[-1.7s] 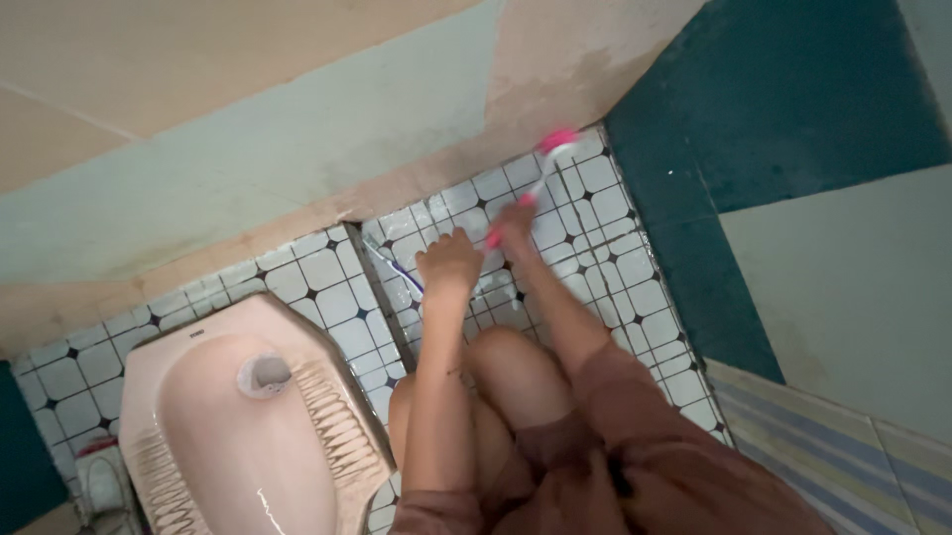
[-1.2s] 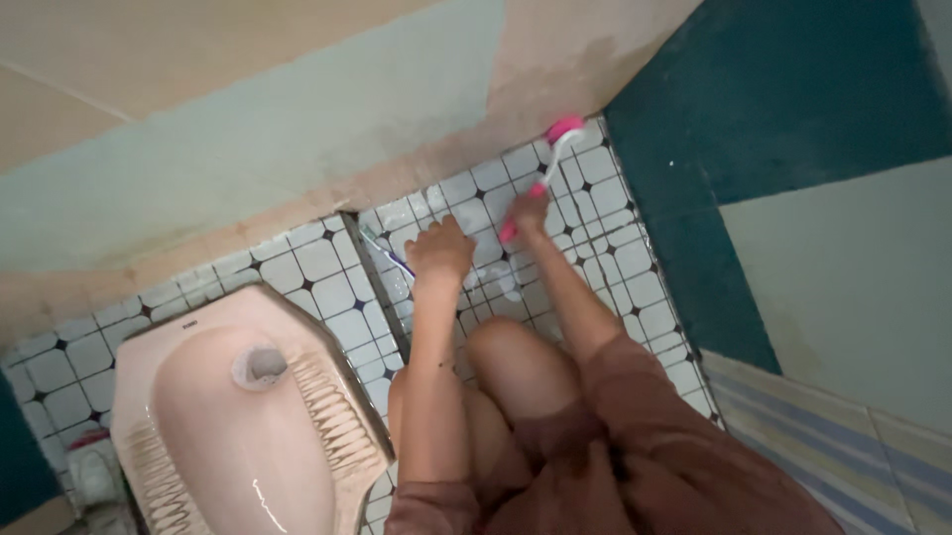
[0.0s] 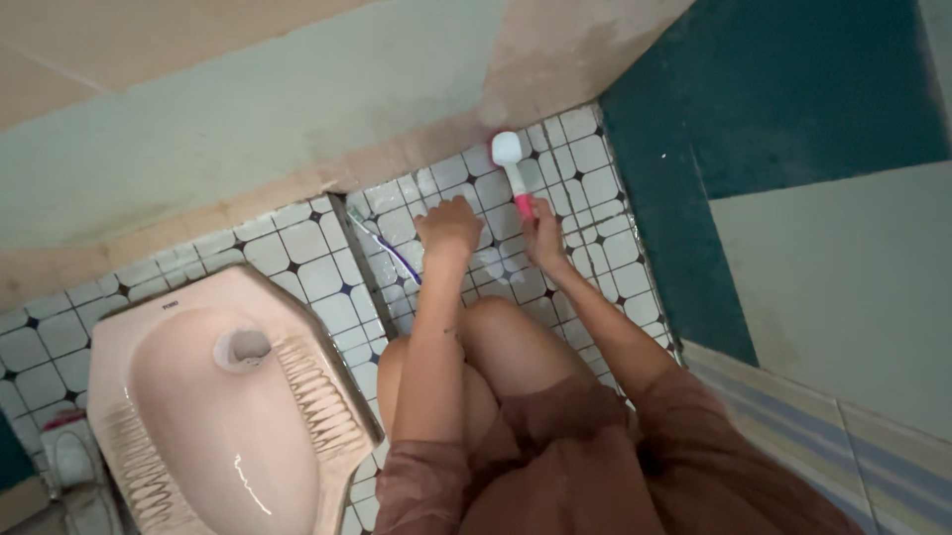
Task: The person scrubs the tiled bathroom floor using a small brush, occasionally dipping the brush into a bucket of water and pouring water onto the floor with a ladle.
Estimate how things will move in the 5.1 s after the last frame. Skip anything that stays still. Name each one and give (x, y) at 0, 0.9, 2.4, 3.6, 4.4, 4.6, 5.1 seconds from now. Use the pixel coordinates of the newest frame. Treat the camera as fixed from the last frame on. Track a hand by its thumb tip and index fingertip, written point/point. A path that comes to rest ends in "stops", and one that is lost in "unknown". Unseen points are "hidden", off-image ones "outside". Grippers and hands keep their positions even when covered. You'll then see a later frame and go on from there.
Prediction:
pink and white scrub brush: (516, 181) (587, 126) (578, 146) (572, 141) (510, 169) (595, 131) (557, 146)
left hand: (480, 220)/(459, 211) (463, 223)/(439, 213) (497, 224)/(474, 211) (468, 241)/(457, 240) (445, 253)/(444, 253) (430, 268)/(423, 268) (428, 257)/(429, 256)
right hand: (544, 201)/(545, 188) (610, 152)/(610, 140) (594, 175)/(600, 166) (598, 169)/(595, 159) (554, 183)/(540, 171) (613, 160)/(610, 147) (583, 166)/(580, 151)

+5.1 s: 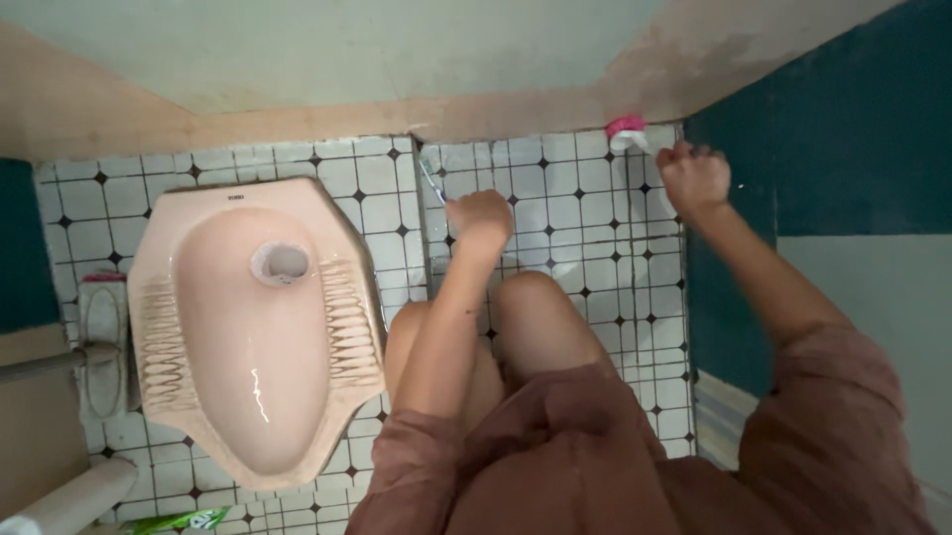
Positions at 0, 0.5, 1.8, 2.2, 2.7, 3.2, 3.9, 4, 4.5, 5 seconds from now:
pink and white scrub brush: (646, 147) (637, 152) (660, 152) (639, 154) (633, 152) (660, 149) (652, 139) (605, 149) (567, 159) (598, 163)
left hand: (495, 217)/(494, 218) (509, 213)/(509, 213) (523, 211)/(518, 210) (525, 209)/(520, 211) (528, 208)/(523, 208) (531, 209)/(528, 209) (493, 213)/(488, 213) (496, 214)/(491, 214) (499, 227)/(495, 226) (467, 240)/(460, 239)
right hand: (665, 171)/(666, 157) (655, 180)/(656, 157) (677, 176)/(682, 165) (663, 190)/(668, 165) (658, 181)/(661, 166) (683, 180)/(679, 167) (673, 177)/(672, 162) (638, 176)/(633, 164) (604, 177)/(593, 171) (622, 188)/(621, 189)

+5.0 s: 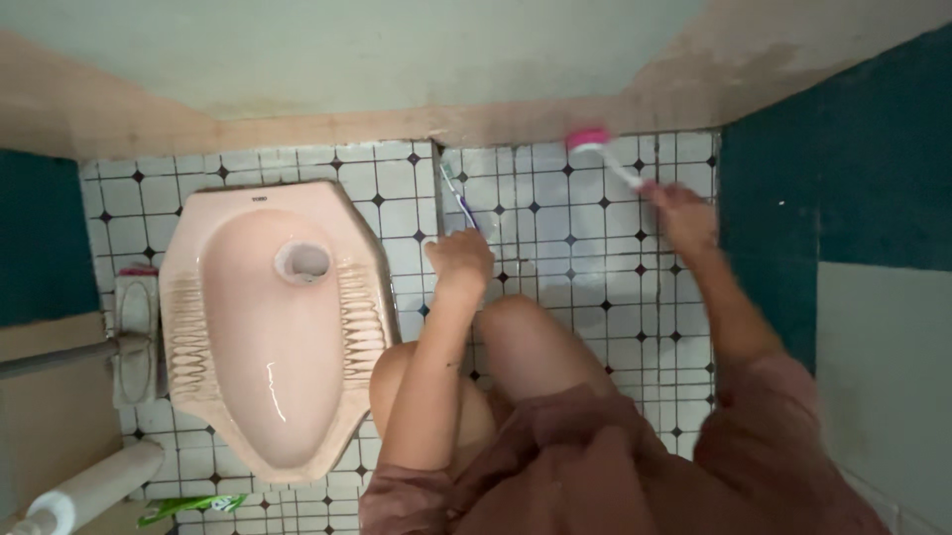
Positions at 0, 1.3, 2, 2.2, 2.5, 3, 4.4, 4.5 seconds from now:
pink and white scrub brush: (622, 172) (510, 178) (534, 179) (642, 192) (501, 193) (514, 186) (666, 170) (641, 175)
left hand: (480, 249)/(473, 247) (478, 244)/(477, 245) (487, 237)/(486, 239) (471, 239)/(467, 241) (480, 244)/(467, 241) (472, 245)/(453, 236) (531, 237)/(515, 219) (524, 231)/(513, 220)
right hand: (646, 200)/(646, 201) (554, 202)/(540, 191) (568, 205)/(562, 198) (638, 228)/(640, 220) (517, 212)/(498, 218) (518, 188)/(497, 193) (654, 177)/(631, 182) (634, 186)/(612, 195)

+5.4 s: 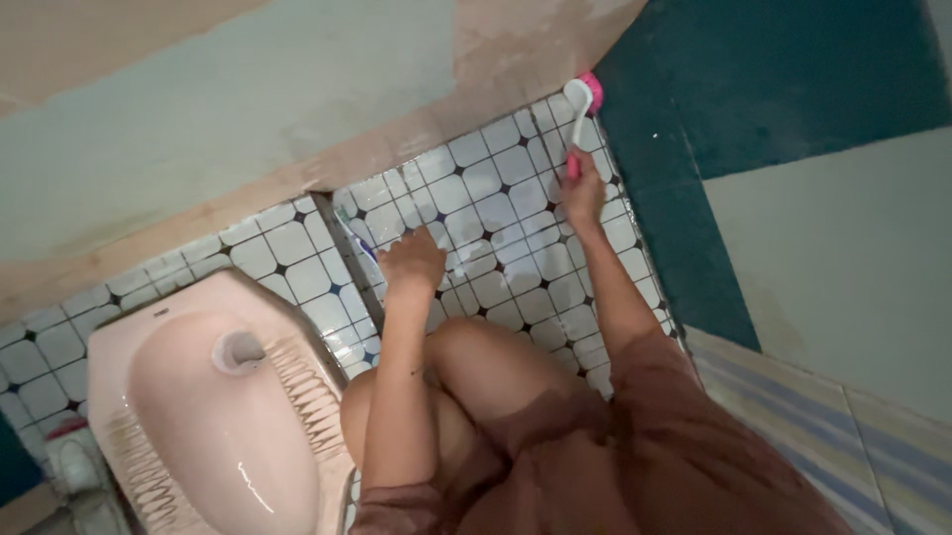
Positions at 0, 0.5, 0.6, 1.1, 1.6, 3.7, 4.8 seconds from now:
pink and white scrub brush: (576, 138) (572, 136) (575, 131) (574, 124) (592, 167) (633, 268) (645, 282)
left hand: (443, 250)/(420, 236) (439, 248)/(416, 237) (437, 248)/(416, 238) (424, 248)/(404, 237) (424, 238)/(406, 229) (495, 224)/(480, 211) (521, 215)/(504, 199)
right hand: (574, 182)/(578, 157) (563, 164)/(570, 143) (566, 162)/(573, 142) (559, 157)/(570, 136) (577, 203)/(585, 183) (619, 293)/(628, 275) (633, 309)/(641, 284)

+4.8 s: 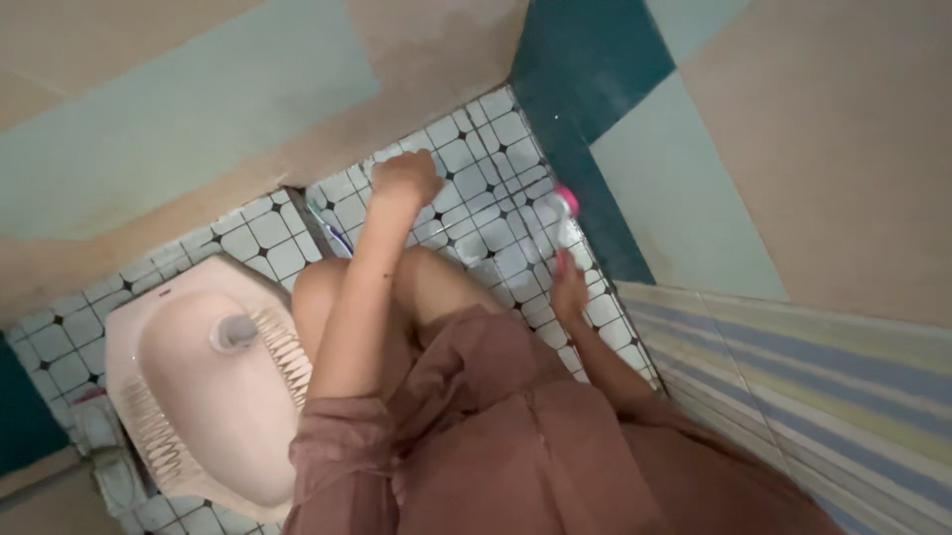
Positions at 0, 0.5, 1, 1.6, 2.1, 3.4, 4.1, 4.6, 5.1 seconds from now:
pink and white scrub brush: (564, 238) (516, 145) (509, 135) (550, 180) (565, 215) (465, 131) (504, 121) stops
left hand: (436, 176)/(424, 167) (477, 198)/(466, 189) (495, 189)/(490, 184) (498, 180)/(481, 170) (464, 187)/(447, 174) (425, 201)/(410, 189) (446, 194)/(430, 182) (462, 188)/(446, 177) (475, 192)/(459, 180)
right hand: (556, 261)/(562, 240) (516, 177)/(522, 162) (502, 174)/(511, 155) (556, 204)/(561, 195) (568, 229)/(574, 218) (470, 143)/(451, 151) (501, 132)/(498, 138) (509, 173)/(519, 131) (505, 169)/(515, 135)

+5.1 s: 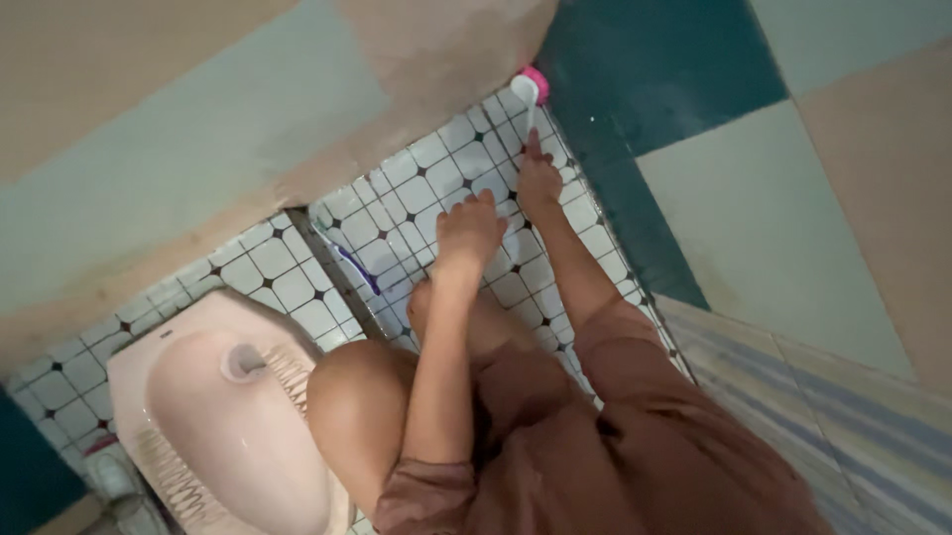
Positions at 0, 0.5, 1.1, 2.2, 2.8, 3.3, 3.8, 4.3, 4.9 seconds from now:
pink and white scrub brush: (531, 120) (537, 123) (573, 193) (644, 332) (665, 372) (625, 287) (610, 252) (688, 456) (679, 436)
left hand: (503, 220)/(482, 206) (515, 228)/(495, 211) (540, 226)/(524, 208) (556, 222)/(542, 205) (563, 224)/(551, 208) (592, 238)/(582, 220) (600, 249)/(590, 231) (630, 273)/(618, 261) (717, 379)/(716, 366)
right hand: (527, 174)/(538, 135) (538, 181)/(545, 148) (579, 233)/(577, 232) (632, 354)/(636, 331) (649, 391)/(661, 364) (629, 334)/(630, 307) (616, 314)/(618, 280) (670, 465)/(680, 463) (677, 431)/(665, 428)

